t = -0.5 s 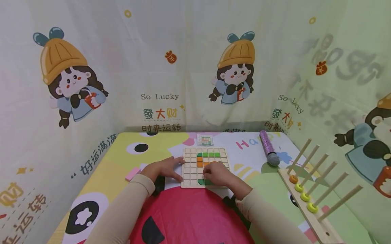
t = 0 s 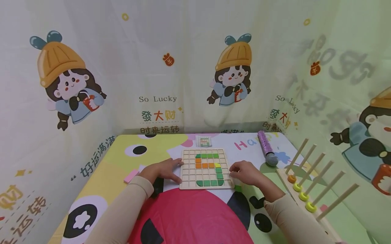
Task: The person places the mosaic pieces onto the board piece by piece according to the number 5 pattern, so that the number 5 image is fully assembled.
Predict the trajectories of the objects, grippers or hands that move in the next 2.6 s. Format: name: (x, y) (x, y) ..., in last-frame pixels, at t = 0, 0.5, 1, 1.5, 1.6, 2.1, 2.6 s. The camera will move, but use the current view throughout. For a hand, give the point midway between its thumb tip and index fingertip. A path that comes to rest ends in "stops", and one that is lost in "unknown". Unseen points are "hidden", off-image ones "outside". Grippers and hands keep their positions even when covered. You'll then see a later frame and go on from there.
small light green mosaic piece: (238, 189) (237, 188) (237, 187) (232, 183) (229, 182) (210, 176) (198, 176)
right hand: (230, 176) (237, 192) (238, 191) (233, 186) (230, 185) (211, 178) (200, 178)

